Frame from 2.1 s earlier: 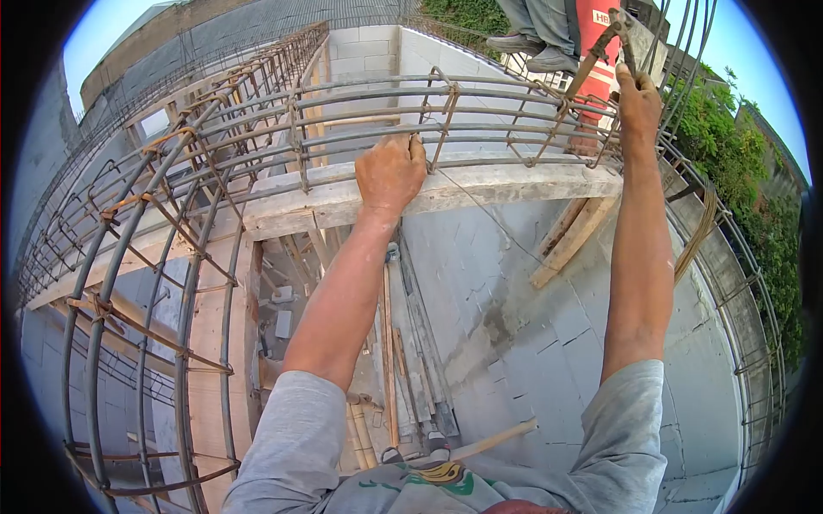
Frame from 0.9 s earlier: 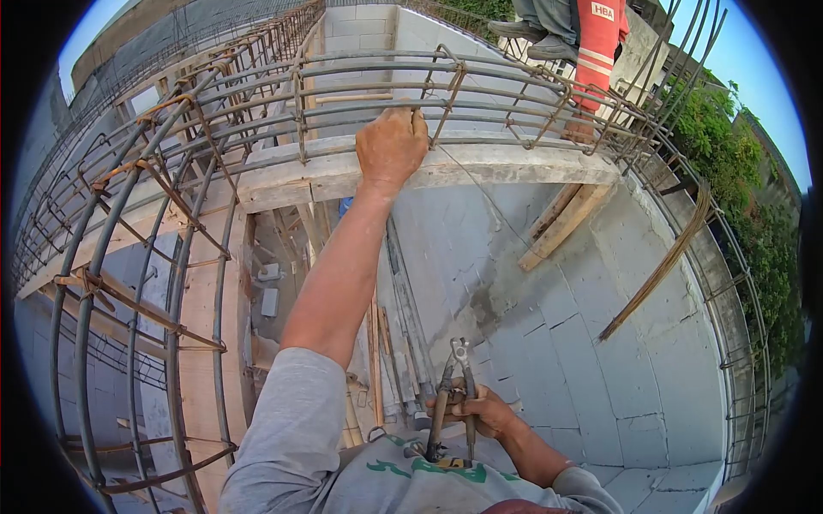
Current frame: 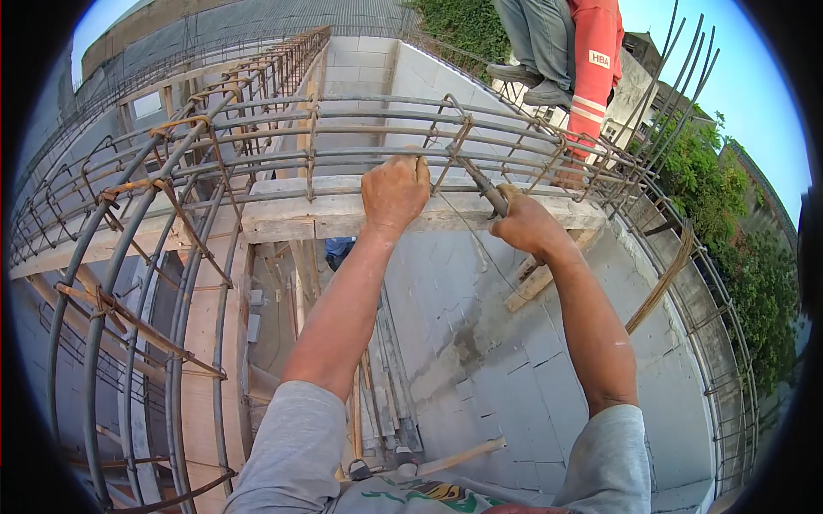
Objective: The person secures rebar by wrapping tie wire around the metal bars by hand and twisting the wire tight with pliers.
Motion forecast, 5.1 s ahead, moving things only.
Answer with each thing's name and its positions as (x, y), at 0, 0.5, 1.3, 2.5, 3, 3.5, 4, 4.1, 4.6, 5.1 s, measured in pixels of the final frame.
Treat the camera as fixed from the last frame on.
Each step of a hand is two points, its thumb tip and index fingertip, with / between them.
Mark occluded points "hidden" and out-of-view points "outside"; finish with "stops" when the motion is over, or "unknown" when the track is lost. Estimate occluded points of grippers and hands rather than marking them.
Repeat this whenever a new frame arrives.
metal tying pliers: (486, 190) (477, 192) (469, 207) (474, 215) (473, 208) (475, 213) (485, 195) (486, 197) (481, 212) (485, 190)
thin strand of tie wire: (476, 238) (467, 227) (453, 213) (469, 275) (458, 244) (458, 317) (503, 389) (506, 384) (517, 356) hidden
left hand: (425, 161)/(413, 170) (426, 160)/(413, 172) (439, 163)/(428, 161) (472, 171)/(476, 190) (473, 176)/(477, 190) (482, 183)/(491, 188) (495, 178)/(493, 186) (493, 177)/(493, 187) (473, 181)/(489, 187) (487, 177)/(489, 183)
right hand: (498, 228)/(501, 196) (473, 220)/(479, 204) (456, 197)/(457, 224) (471, 203)/(476, 227) (474, 246)/(505, 226) (481, 229)/(477, 253) (498, 250)/(520, 225) (496, 249)/(516, 233) (492, 241)/(487, 254) (497, 248)/(529, 216)

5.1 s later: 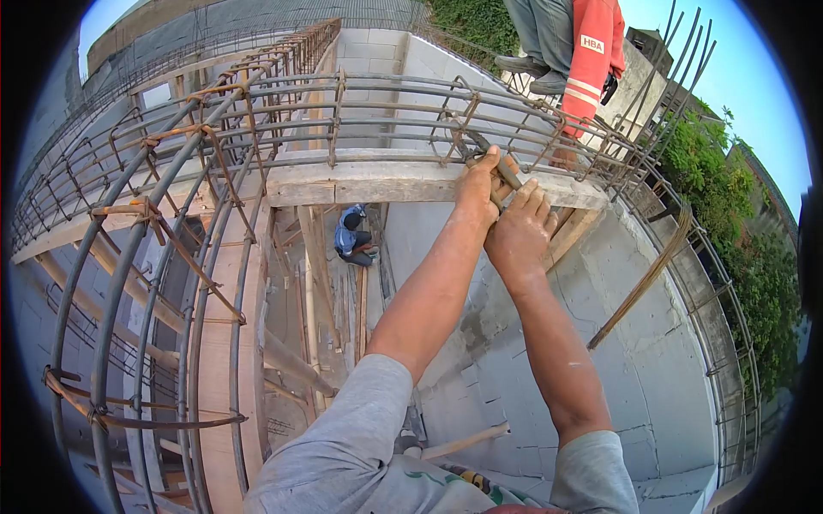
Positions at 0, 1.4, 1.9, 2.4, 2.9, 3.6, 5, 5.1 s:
metal tying pliers: (491, 161) (482, 163) (486, 184) (489, 167) (492, 179) (494, 177) (590, 205) (617, 149)
thin strand of tie wire: hidden hidden (530, 291) hidden hidden hidden (418, 126) (418, 125)
left hand: (493, 149)/(496, 155) (485, 150)/(491, 166) (481, 152)/(499, 163) (491, 152)/(493, 166) (486, 148)/(502, 160) (478, 143)/(497, 160) (416, 136)/(409, 134) (417, 142)/(412, 140)
right hand: (503, 214)/(532, 184) (487, 212)/(511, 187) (488, 212)/(488, 211) (493, 210)/(520, 183) (485, 197)/(494, 214) (495, 195)/(502, 205) (607, 178)/(590, 171) (630, 120)/(606, 116)

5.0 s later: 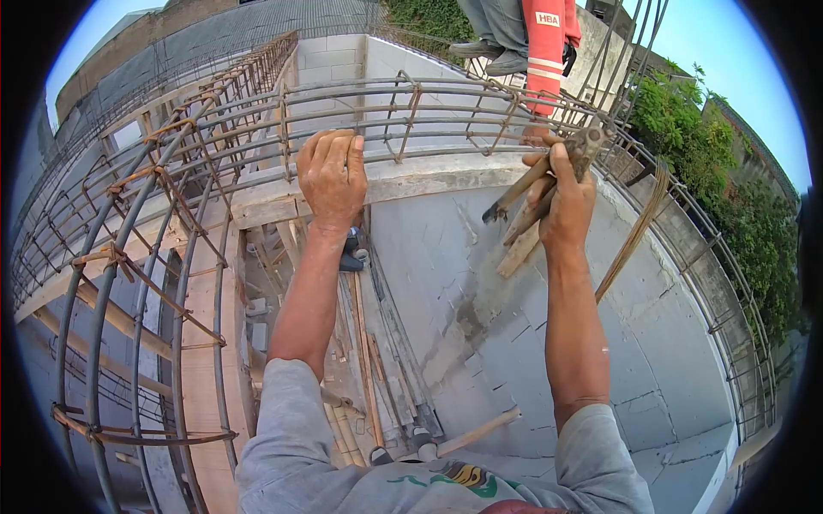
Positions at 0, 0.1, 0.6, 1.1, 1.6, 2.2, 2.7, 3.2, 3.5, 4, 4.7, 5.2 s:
metal tying pliers: (550, 177) (569, 114) (473, 100) (449, 103) (446, 112) stops
thin strand of tie wire: (359, 128) (360, 127) (366, 220) (372, 233) (341, 205) (354, 175) (364, 139) (328, 139) (324, 140) (313, 146) (317, 142) (306, 142)
left hand: (358, 138)/(352, 138) (361, 144)/(356, 142) (357, 154)/(353, 159) (358, 151)/(354, 155) (330, 171)/(342, 172) (297, 189)/(309, 193) (270, 162)/(266, 156) (277, 144)/(268, 156) (290, 149)/(272, 159) (289, 131)/(268, 129) (301, 145)/(283, 138) (298, 128)/(280, 133)
right hand: (560, 145)/(543, 142) (575, 81)/(551, 82) (451, 67)/(479, 85) (422, 109)/(453, 79) (357, 207)/(370, 169) (368, 191)/(364, 186) (389, 177)/(391, 181) (359, 151)/(360, 150) (356, 149)/(355, 148) (347, 150)/(334, 141) (342, 151)/(346, 155) (315, 138)/(311, 150)

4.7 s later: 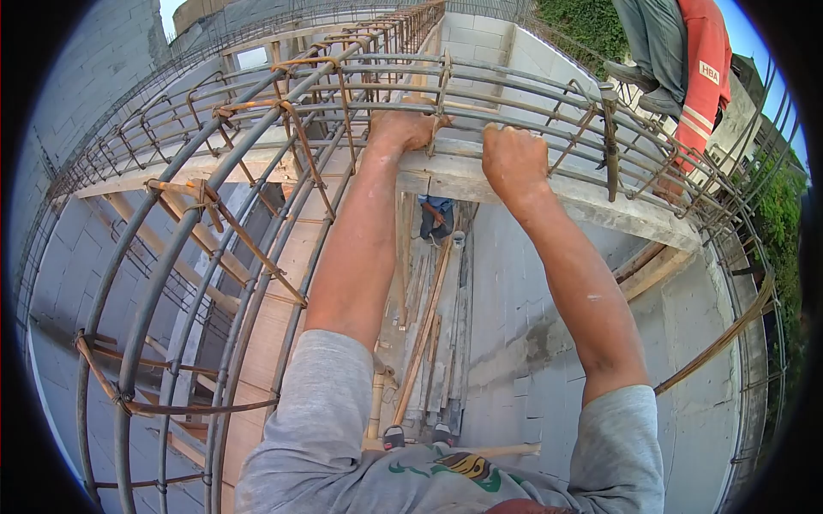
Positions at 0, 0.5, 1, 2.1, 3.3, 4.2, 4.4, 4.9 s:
thin strand of tie wire: (468, 125) (458, 121) (450, 122) (464, 128) (536, 196) (525, 202) (530, 206) (533, 214)
left hand: (450, 121)/(430, 108) (451, 103)/(428, 101) (438, 99)/(415, 95) (424, 105)/(414, 102) (421, 113)/(410, 107) (423, 116)/(412, 113) (422, 117)/(413, 112) (426, 117)/(423, 103)
right hand: (495, 144)/(496, 150) (471, 122)/(463, 133) (457, 120)/(453, 130) (476, 137)/(479, 127) (448, 121)/(448, 109) (454, 130)/(453, 131) (446, 131)/(443, 129) (445, 135)/(437, 124)

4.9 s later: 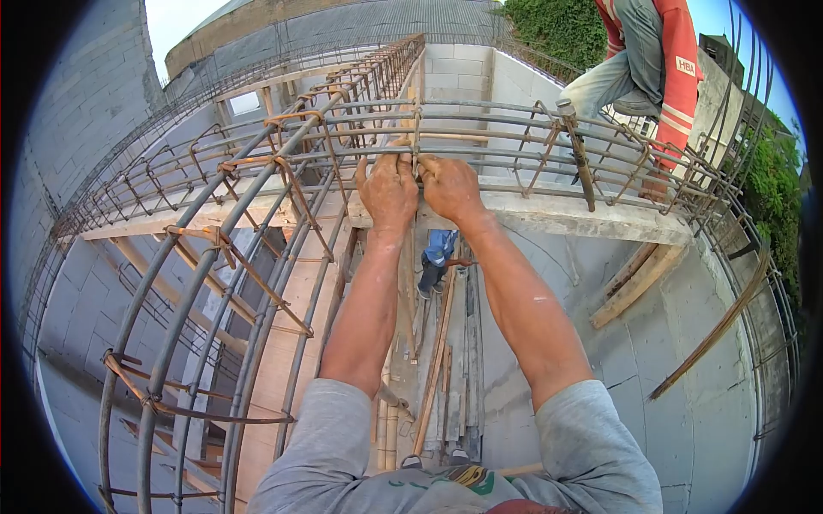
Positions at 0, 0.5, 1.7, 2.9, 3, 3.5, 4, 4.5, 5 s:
thin strand of tie wire: (514, 234) (520, 232) (436, 187) (471, 229) (474, 228) (476, 209) (470, 205) (474, 205) (480, 211)
left hand: (405, 156)/(402, 144) (411, 160)/(417, 143) (429, 145)/(414, 140) (415, 149)/(413, 136) (420, 147)/(413, 135) (420, 149)/(416, 137) (422, 138)/(409, 134) (421, 141)/(409, 130) (419, 147)/(409, 129)
right hand: (425, 171)/(417, 161) (425, 171)/(420, 168) (434, 178)/(425, 162) (420, 143)/(433, 144) (418, 150)/(432, 139) (409, 163)/(433, 126) (397, 147)/(425, 136) (388, 162)/(415, 133) (384, 165)/(417, 129)

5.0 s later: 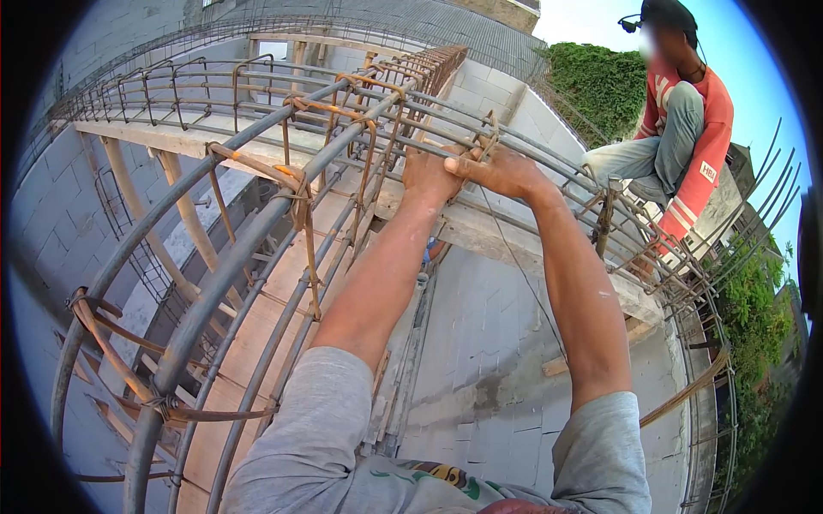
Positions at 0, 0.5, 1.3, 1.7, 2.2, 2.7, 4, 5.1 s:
thin strand of tie wire: (508, 244) (506, 241) (507, 225) (503, 227) (508, 230) (516, 238) (465, 175) (467, 171)
right hand: (448, 171)/(476, 146) (501, 117)/(501, 125) (471, 131)/(473, 131) (468, 126)/(469, 129) (454, 106)/(457, 123) (484, 78)/(498, 93) (456, 214)/(495, 157) (482, 178)/(486, 161)

